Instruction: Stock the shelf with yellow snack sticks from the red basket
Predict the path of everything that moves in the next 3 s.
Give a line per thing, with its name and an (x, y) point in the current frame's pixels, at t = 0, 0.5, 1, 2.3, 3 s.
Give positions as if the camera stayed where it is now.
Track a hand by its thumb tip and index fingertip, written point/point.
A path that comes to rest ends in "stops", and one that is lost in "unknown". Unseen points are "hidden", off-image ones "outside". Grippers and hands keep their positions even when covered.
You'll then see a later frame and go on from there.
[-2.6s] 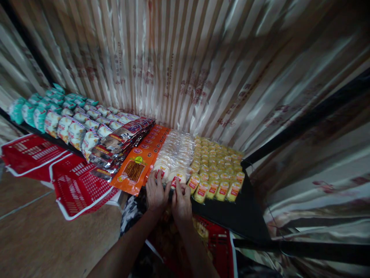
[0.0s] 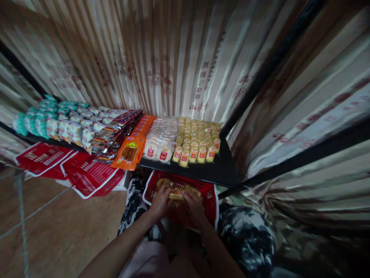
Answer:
yellow snack pack with red label: (176, 195) (178, 199) (186, 201) (221, 152) (218, 149)
left hand: (169, 200)/(174, 193) (169, 198)/(169, 189) (180, 203)/(181, 199) (222, 164)/(219, 158) (220, 166)/(219, 160)
right hand: (183, 194)/(179, 192) (185, 199)/(184, 194) (192, 198)/(192, 193) (225, 154)/(225, 148) (220, 153)/(219, 149)

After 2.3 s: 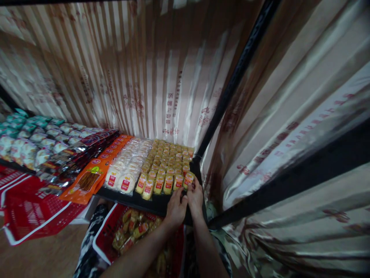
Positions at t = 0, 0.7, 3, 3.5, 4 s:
yellow snack pack with red label: hidden hidden hidden (144, 240) (169, 228)
left hand: (184, 197)/(184, 188) (182, 198)/(184, 191) (134, 235)/(136, 228) (137, 253)/(141, 242) (161, 242)/(165, 229)

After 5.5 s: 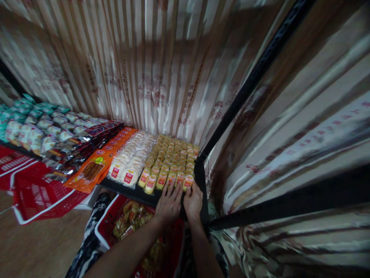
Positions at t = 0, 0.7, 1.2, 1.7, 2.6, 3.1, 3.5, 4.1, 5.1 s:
yellow snack pack with red label: hidden hidden hidden hidden (140, 230) (155, 222) (166, 202) (160, 184) (159, 184)
left hand: (181, 202)/(184, 188) (173, 219)/(180, 208) (134, 229)/(133, 229) (146, 232)/(145, 230) (135, 234)/(138, 224) (152, 229)/(149, 222) (154, 215)/(154, 204) (152, 211)/(159, 196) (142, 219)/(149, 219)
right hand: (190, 188)/(190, 180) (191, 194)/(196, 186) unknown

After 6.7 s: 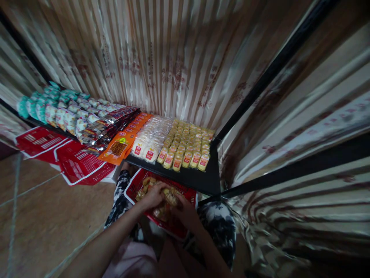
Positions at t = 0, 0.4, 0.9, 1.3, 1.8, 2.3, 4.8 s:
yellow snack pack with red label: (169, 196) (181, 189) (192, 181) (191, 179) (191, 171) (189, 165) (186, 164)
left hand: (161, 195)/(170, 190) (173, 189)/(176, 189) (184, 182)/(185, 185) (188, 181)/(185, 177) (189, 169)/(190, 163) (180, 174)/(186, 169) (172, 210)/(174, 209)
right hand: (173, 207)/(173, 194) (189, 192)/(189, 183) (195, 183)/(195, 179) (196, 182)/(197, 179) (189, 176)/(193, 171) (187, 168)/(191, 167) (177, 200)/(175, 202)

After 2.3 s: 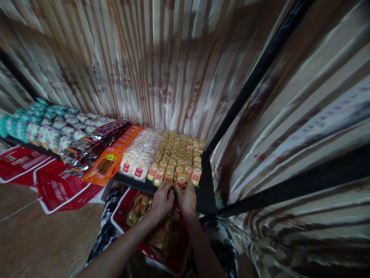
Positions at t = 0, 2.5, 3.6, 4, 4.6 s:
yellow snack pack with red label: hidden hidden (175, 207) (180, 204) (191, 184)
left hand: (170, 192)/(176, 186) (164, 235)/(166, 233) (170, 208)/(172, 208) (179, 200)/(179, 198) (183, 194)/(186, 189)
right hand: (177, 184)/(182, 182) (170, 222)/(168, 225) (184, 208)/(183, 205) (181, 213)/(181, 198) (186, 188)/(190, 187)

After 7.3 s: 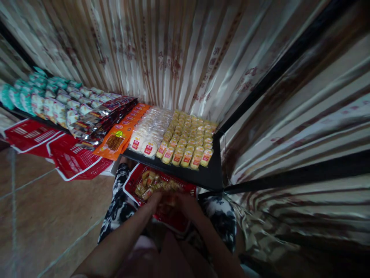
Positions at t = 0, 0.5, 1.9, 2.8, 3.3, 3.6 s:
yellow snack pack with red label: hidden (179, 186) (205, 164) stops
left hand: (169, 192)/(170, 193) (173, 186)/(172, 184) (196, 176)/(195, 167) (174, 190)/(174, 191) unknown
right hand: (179, 200)/(173, 201) (191, 186)/(192, 180) (209, 166)/(210, 165) (178, 191)/(175, 188) unknown

